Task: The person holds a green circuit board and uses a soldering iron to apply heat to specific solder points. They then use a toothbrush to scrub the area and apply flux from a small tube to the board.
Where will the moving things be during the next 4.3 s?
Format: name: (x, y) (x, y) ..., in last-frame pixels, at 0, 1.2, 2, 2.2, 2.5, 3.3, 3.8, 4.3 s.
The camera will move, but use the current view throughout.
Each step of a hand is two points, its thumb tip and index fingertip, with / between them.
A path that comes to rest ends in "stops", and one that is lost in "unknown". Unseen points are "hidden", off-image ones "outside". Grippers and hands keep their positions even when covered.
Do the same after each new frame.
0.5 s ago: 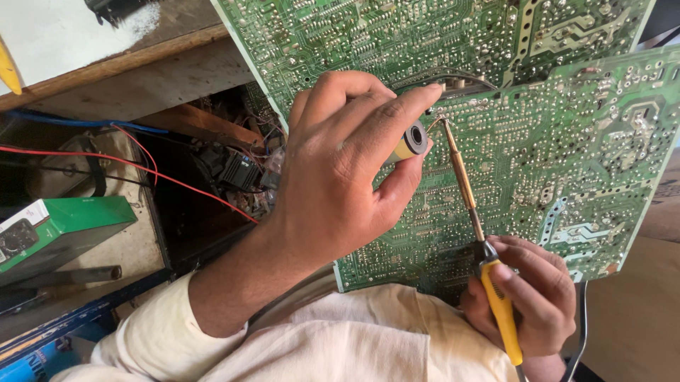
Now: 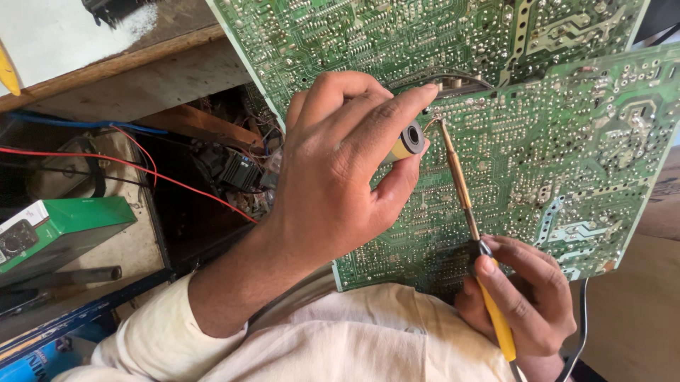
right hand: (471, 269)/(482, 261) (483, 267)/(491, 257) (476, 265)/(484, 257) (481, 266)/(494, 251) (483, 268)/(498, 251) (480, 268)/(494, 258) (476, 267)/(489, 250) (478, 268)/(489, 252)

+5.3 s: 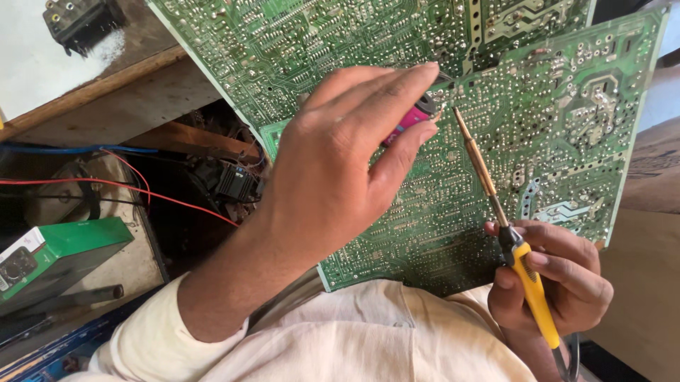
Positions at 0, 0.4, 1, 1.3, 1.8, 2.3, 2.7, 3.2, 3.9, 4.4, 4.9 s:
yellow-handled soldering iron: (507, 232) (500, 226) (494, 225) stops
small solder wire spool: (409, 118) (419, 107) (414, 108) (414, 108) (405, 113) (404, 115) (403, 116) (406, 119) (403, 123) (413, 115) (411, 113)
left hand: (432, 130)/(428, 68) (425, 114)/(432, 42) (420, 118)/(421, 46) (422, 117)/(421, 48) (421, 118)/(418, 45) (419, 119)/(415, 49) (420, 120)/(412, 57) (425, 126)/(420, 51) (420, 128)/(418, 64) (424, 121)/(423, 63) (422, 120)/(419, 62)
right hand: (506, 264)/(547, 250) (494, 256)/(534, 247) (485, 247)/(515, 244) (484, 246)/(510, 245) (486, 247)/(514, 243) (487, 247)/(516, 242) (488, 250)/(517, 243) (488, 247)/(517, 245) (490, 255)/(527, 244) (491, 256)/(528, 246) (487, 242)/(516, 242)

